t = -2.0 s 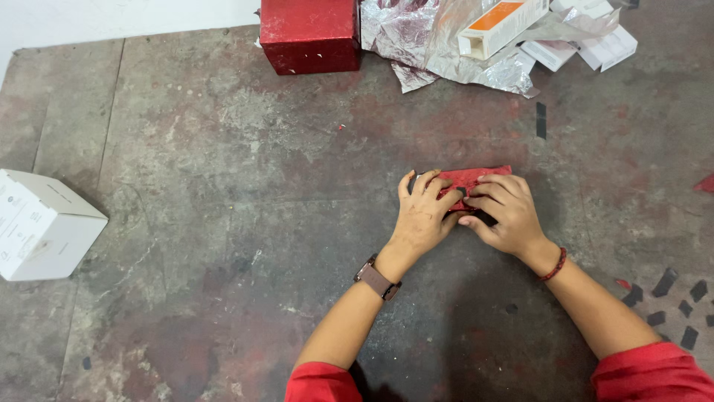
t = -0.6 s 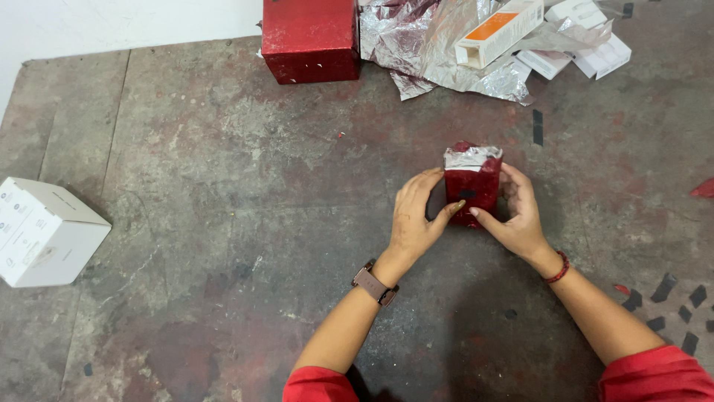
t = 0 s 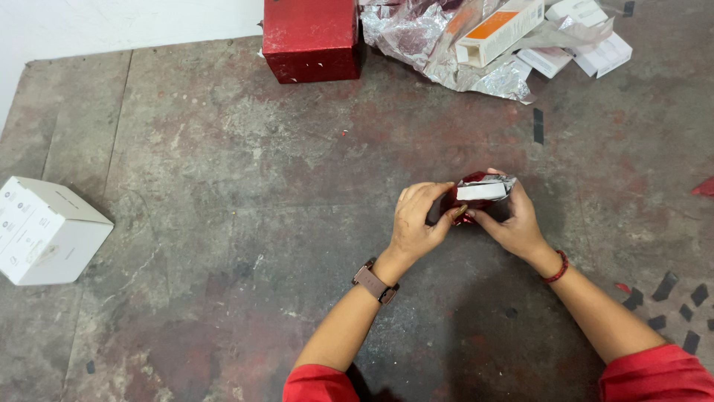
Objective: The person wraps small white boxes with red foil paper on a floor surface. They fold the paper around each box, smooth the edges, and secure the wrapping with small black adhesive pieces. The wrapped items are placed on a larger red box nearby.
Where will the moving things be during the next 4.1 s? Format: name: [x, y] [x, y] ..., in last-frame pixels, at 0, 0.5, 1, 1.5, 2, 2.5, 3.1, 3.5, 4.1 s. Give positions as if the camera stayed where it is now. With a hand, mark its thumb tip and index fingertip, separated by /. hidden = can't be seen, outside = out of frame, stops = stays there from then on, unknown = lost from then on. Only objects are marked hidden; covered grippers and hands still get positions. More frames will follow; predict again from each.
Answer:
small box wrapped in red foil: [477, 198] [475, 199] [468, 207] [459, 204] [465, 201] [462, 199] stops
left hand: [458, 210]/[450, 185] [457, 210]/[447, 188] [463, 207]/[458, 192] [453, 199]/[452, 191] [458, 198]/[456, 192] [455, 194]/[453, 189] [462, 198]/[453, 189] stops
right hand: [472, 212]/[487, 170] [473, 209]/[479, 184] [471, 208]/[474, 189] [471, 212]/[474, 175] [470, 200]/[469, 174] [474, 193]/[463, 179] [474, 189]/[464, 181] [477, 192]/[489, 183] [479, 190]/[491, 185]

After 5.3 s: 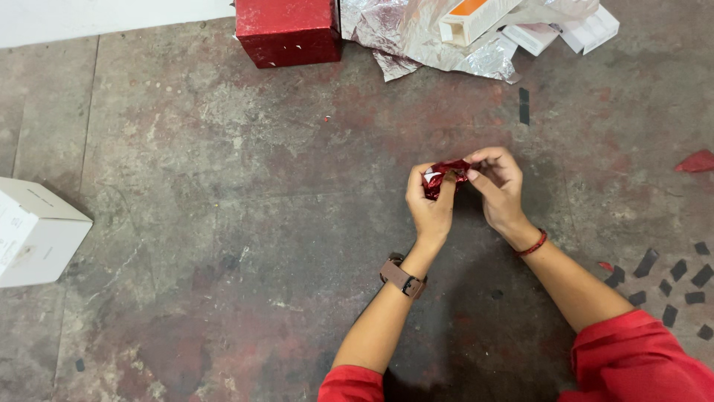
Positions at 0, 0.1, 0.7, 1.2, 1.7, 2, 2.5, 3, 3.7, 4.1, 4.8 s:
small box wrapped in red foil: [445, 179] [445, 179] [448, 178] [449, 179] [444, 181] [445, 181] [446, 179] [453, 190] [451, 197] [449, 195] [449, 189]
left hand: [449, 173]/[441, 169] [450, 173]/[443, 169] [451, 172]/[445, 168] [431, 172]/[442, 165] [438, 178]/[429, 179] [434, 183]/[435, 177] [438, 179]/[436, 167] [443, 185]/[446, 171] [432, 185]/[443, 178] [428, 182]/[435, 175] [438, 186]/[439, 178]
right hand: [471, 171]/[476, 160] [471, 173]/[478, 158] [465, 174]/[462, 162] [464, 174]/[465, 168] [465, 172]/[463, 165] [467, 171]/[466, 160] [470, 174]/[469, 167] [477, 176]/[477, 170] [470, 181]/[463, 177] [464, 184]/[458, 175] [462, 181]/[460, 170]

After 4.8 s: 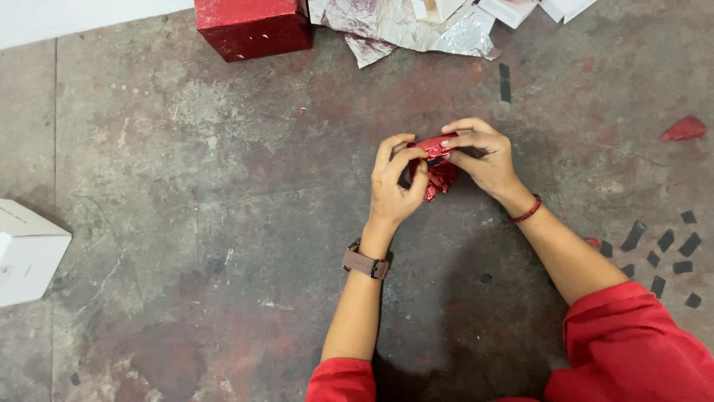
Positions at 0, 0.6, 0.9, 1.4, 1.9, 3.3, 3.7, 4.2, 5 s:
black tape piece: [633, 234] [633, 234] [633, 234] [633, 234] hidden [443, 149] [439, 148] stops
left hand: [421, 163]/[422, 154] [425, 154]/[407, 140] [426, 153]/[411, 138] [423, 151]/[409, 136] [429, 153]/[415, 139] [428, 156]/[416, 142] [431, 159]/[416, 143] [435, 162]/[419, 146] [436, 164]/[421, 145]
right hand: [448, 155]/[445, 143] [448, 153]/[445, 145] [447, 153]/[444, 146] [448, 168]/[443, 160] [639, 224]/[644, 210] [460, 148]/[468, 149] [452, 148]/[446, 142] [454, 150]/[443, 144] [455, 153]/[442, 145]

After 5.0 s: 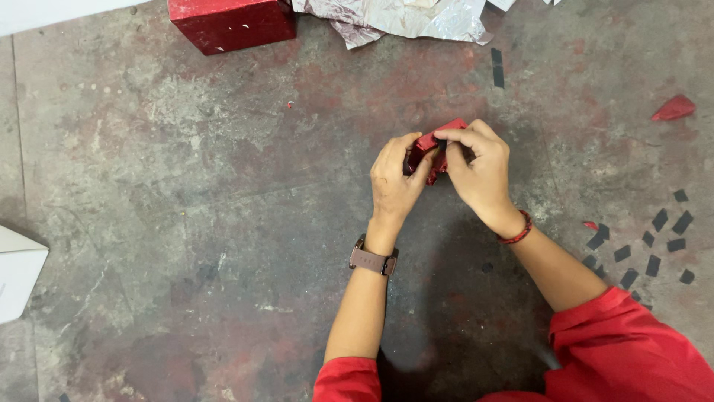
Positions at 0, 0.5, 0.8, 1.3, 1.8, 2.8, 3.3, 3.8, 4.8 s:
small box wrapped in red foil: [434, 151] [434, 148] [433, 147] [432, 147] [431, 146] [434, 147] [428, 138] [428, 118] [432, 149]
black tape piece: [438, 142] [436, 143] [436, 142] [430, 138] [430, 137] [427, 138] [421, 131] [407, 129] hidden
left hand: [432, 152]/[417, 132] [428, 151]/[433, 131] [428, 150]/[430, 132] [426, 147]/[426, 126] [420, 149]/[425, 126] [418, 146]/[424, 125] [406, 142]/[405, 120] [407, 148]/[397, 128] [425, 162]/[420, 136]
right hand: [453, 139]/[439, 131] [442, 140]/[460, 130] [440, 140]/[455, 132] [436, 142]/[451, 137] [433, 136]/[456, 131] [430, 139]/[458, 112] [444, 139]/[462, 115] [434, 160]/[446, 119] [435, 159]/[436, 131]

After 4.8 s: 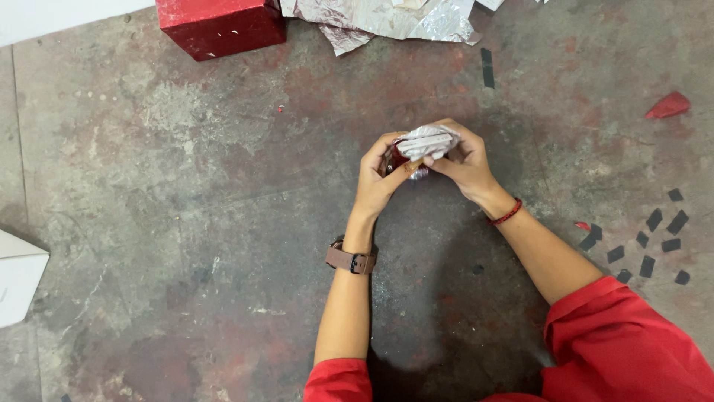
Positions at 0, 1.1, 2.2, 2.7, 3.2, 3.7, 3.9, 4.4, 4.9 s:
small box wrapped in red foil: [423, 148] [420, 153] [420, 155] [415, 156] [419, 161] stops
left hand: [416, 162]/[411, 136] [415, 162]/[411, 136] [416, 152]/[411, 146] [414, 154]/[409, 151] [404, 155]/[405, 156] [402, 156]/[402, 157] [404, 158]/[403, 156] [408, 157]/[392, 132] [414, 164]/[404, 139]
right hand: [427, 159]/[427, 130] [427, 153]/[423, 130] [437, 146]/[434, 143] [427, 154]/[429, 149] [411, 173]/[420, 151] [416, 171]/[423, 158] [416, 170]/[421, 159] [419, 160]/[438, 129] [423, 158]/[431, 130]

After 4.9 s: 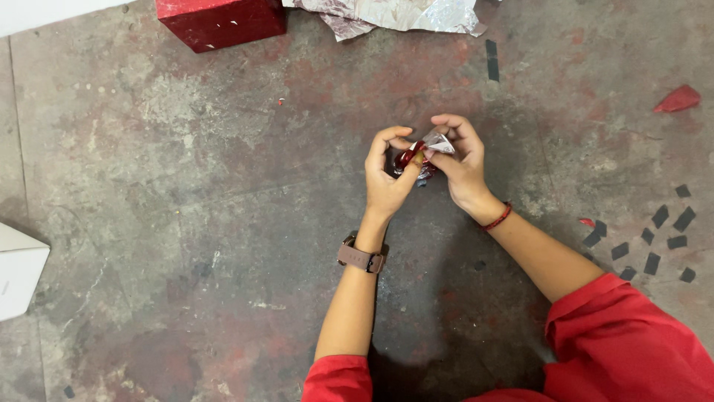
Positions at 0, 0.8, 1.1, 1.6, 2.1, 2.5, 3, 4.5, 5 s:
left hand: [418, 158]/[408, 132] [420, 160]/[414, 147] [419, 158]/[413, 148] [420, 157]/[417, 148] [419, 153]/[408, 142] [418, 152]/[405, 140] [417, 156]/[396, 140] [411, 159]/[407, 149] [410, 153]/[401, 128]
right hand: [427, 151]/[435, 122] [431, 154]/[437, 147] [429, 152]/[434, 147] [434, 156]/[446, 130] [438, 151]/[445, 145] [438, 147]/[436, 144] [433, 148]/[429, 138] [435, 147]/[429, 141] [434, 147]/[431, 128]

